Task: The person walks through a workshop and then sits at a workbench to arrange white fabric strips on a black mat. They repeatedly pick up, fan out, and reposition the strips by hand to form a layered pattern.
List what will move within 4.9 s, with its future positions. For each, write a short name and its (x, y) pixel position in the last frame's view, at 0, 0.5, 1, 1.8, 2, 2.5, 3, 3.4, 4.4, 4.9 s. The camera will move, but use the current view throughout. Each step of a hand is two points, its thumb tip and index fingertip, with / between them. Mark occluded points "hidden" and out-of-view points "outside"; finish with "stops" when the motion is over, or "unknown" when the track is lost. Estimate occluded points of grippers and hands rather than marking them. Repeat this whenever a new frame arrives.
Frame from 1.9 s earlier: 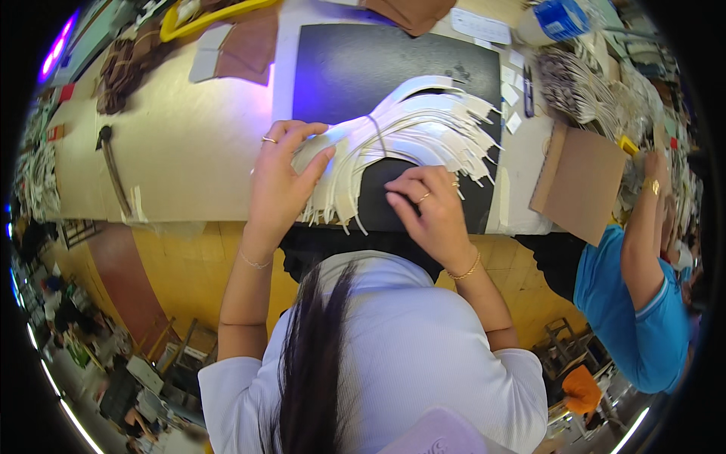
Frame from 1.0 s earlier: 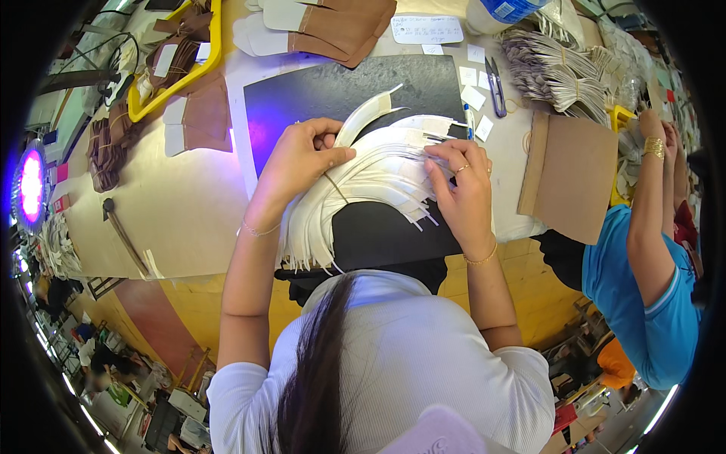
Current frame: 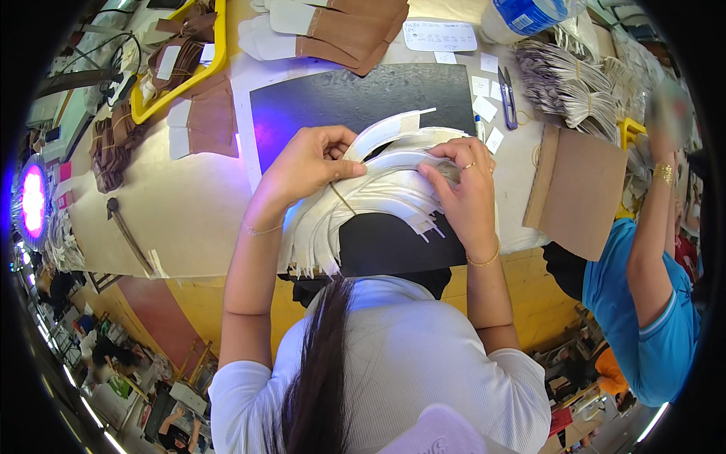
bundle of white curved fabric strips: (354, 187) (355, 187) (379, 178) (359, 192) (358, 189) (358, 189) (366, 191) (364, 185) (359, 187) (359, 192)
left hand: (366, 170)/(364, 156) (364, 171)/(359, 154) (362, 191)/(360, 167) (334, 158)/(362, 167) (328, 141)/(361, 146) (370, 139)/(383, 139) (378, 225)/(380, 197) (372, 208)/(370, 198) (366, 221)/(347, 213) (363, 204)/(374, 159)
right hand: (421, 170)/(434, 155) (423, 168)/(432, 164) (409, 196)/(415, 185) (433, 165)/(437, 139) (422, 168)/(427, 140) (424, 169)/(430, 164) (431, 204)/(431, 194) (432, 173)/(441, 153) (427, 171)/(442, 149) (439, 188)/(431, 182)

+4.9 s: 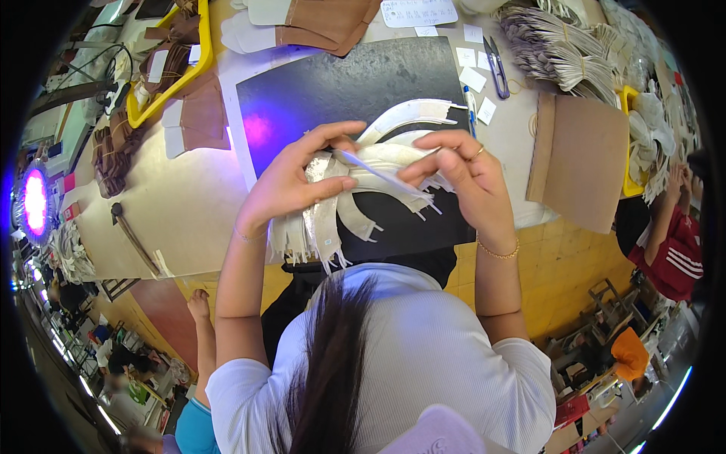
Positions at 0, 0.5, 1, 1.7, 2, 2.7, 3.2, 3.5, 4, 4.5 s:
bundle of white curved fabric strips: (346, 170) (346, 171) (354, 174) (361, 173) (361, 171) (363, 173) (363, 172) (365, 171) (365, 173) (357, 173)
left hand: (352, 184)/(360, 137) (334, 175)/(339, 178) (356, 204)/(371, 177) (365, 216)/(360, 195) (357, 211)/(362, 193) (361, 219)/(361, 199) (373, 203)/(379, 169) (368, 205)/(381, 175) (375, 218)/(359, 199) (371, 219)/(372, 196)
right hand: (427, 159)/(419, 154) (410, 205)/(427, 188) (409, 204)/(417, 201) (408, 216)/(412, 205) (403, 200)/(420, 189) (414, 207)/(425, 195) (416, 194)/(422, 189) (412, 206)/(422, 205) (413, 194)/(425, 181) (417, 204)/(424, 201)

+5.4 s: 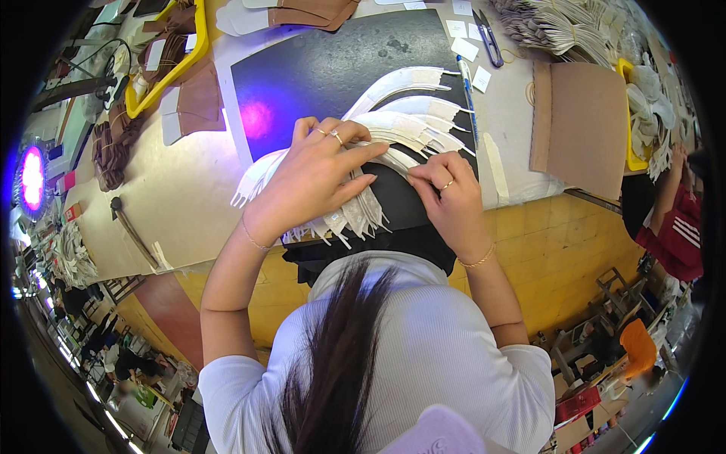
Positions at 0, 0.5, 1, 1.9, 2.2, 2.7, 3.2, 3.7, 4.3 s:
left hand: (367, 180)/(380, 148) (365, 179)/(382, 144) (366, 199)/(371, 165) (369, 198)/(367, 163) (366, 192)/(357, 171) (368, 181)/(371, 131) (372, 172)/(374, 140) (369, 178)/(367, 157) (372, 164)/(379, 144)
right hand: (410, 181)/(417, 173) (408, 181)/(414, 179) (423, 188)/(432, 180) (398, 211)/(406, 203) (416, 142)/(426, 118) (408, 146)/(419, 129) (416, 151)/(432, 131) (428, 161)/(450, 127) (434, 183)/(436, 173)

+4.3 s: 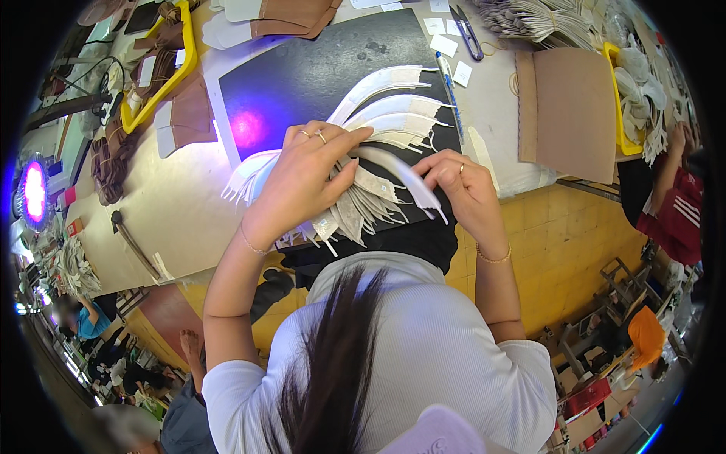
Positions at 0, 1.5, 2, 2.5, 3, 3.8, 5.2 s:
bundle of white curved fabric strips: (346, 143) (339, 149) (338, 148) (320, 151) (308, 150) (316, 149) (311, 153)
left hand: (357, 165)/(364, 145) (363, 182)/(355, 174) (362, 180)/(356, 172) (273, 157)/(267, 137) (282, 133)/(319, 107) (245, 190)/(259, 191) (238, 191)/(271, 196)
right hand: (420, 180)/(422, 169) (408, 165)/(424, 139) (423, 145)/(434, 133) (443, 142)/(449, 126) (459, 141)/(463, 124) (351, 173)/(345, 165) (326, 167)/(299, 172)

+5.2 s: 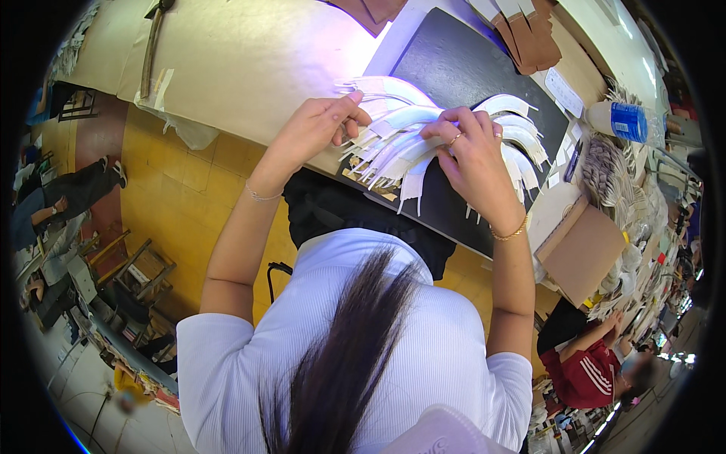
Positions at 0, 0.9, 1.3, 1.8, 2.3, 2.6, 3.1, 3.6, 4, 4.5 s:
pale blue tape strip: hidden hidden (415, 154) (428, 141) (522, 151) (449, 131) (489, 109) (400, 151) (396, 155) (409, 145)
left hand: (359, 93)/(368, 124) (403, 172)/(395, 166) (402, 166)/(402, 160) (421, 172)/(419, 165) (380, 172)/(380, 167) (382, 166)/(381, 169) (387, 160)/(386, 164) (392, 169)/(393, 168) (394, 169)/(395, 167) (391, 156)/(391, 164)
right hand: (444, 152)/(427, 135) (443, 159)/(448, 138) (407, 170)/(426, 151) (473, 140)/(473, 144) (555, 139)/(548, 156) (468, 122)/(467, 120) (480, 106)/(488, 81) (413, 146)/(410, 138) (411, 148)/(406, 141) (430, 140)/(429, 125)

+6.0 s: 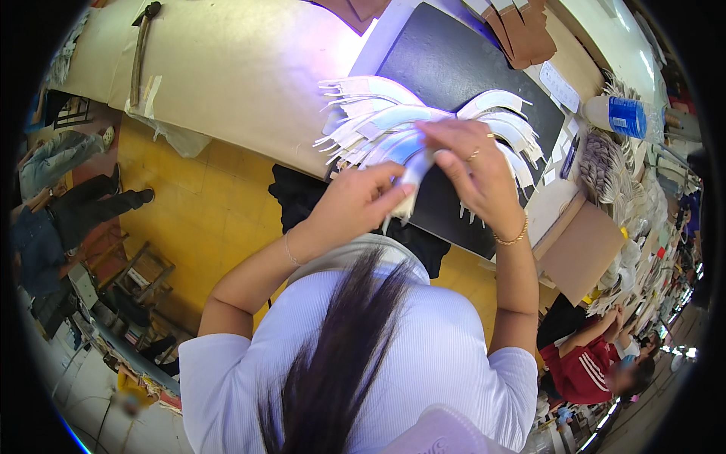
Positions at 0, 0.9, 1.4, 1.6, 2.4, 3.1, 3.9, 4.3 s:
pale blue tape strip: hidden hidden (403, 155) (414, 155) (463, 141) (398, 145) (393, 157) (391, 160)
left hand: (406, 189)/(401, 187) (388, 175)/(377, 151) (398, 171)/(396, 166) (400, 171)/(404, 161) (398, 172)/(398, 161) (389, 182)/(387, 182) (385, 172)/(385, 164) (386, 172)/(385, 166)
right hand: (439, 149)/(429, 129) (437, 149)/(430, 139) (407, 173)/(420, 152) (405, 169)/(421, 152) (489, 129)/(477, 136) (410, 137)/(419, 110) (409, 154)/(411, 145) (405, 153)/(408, 145)

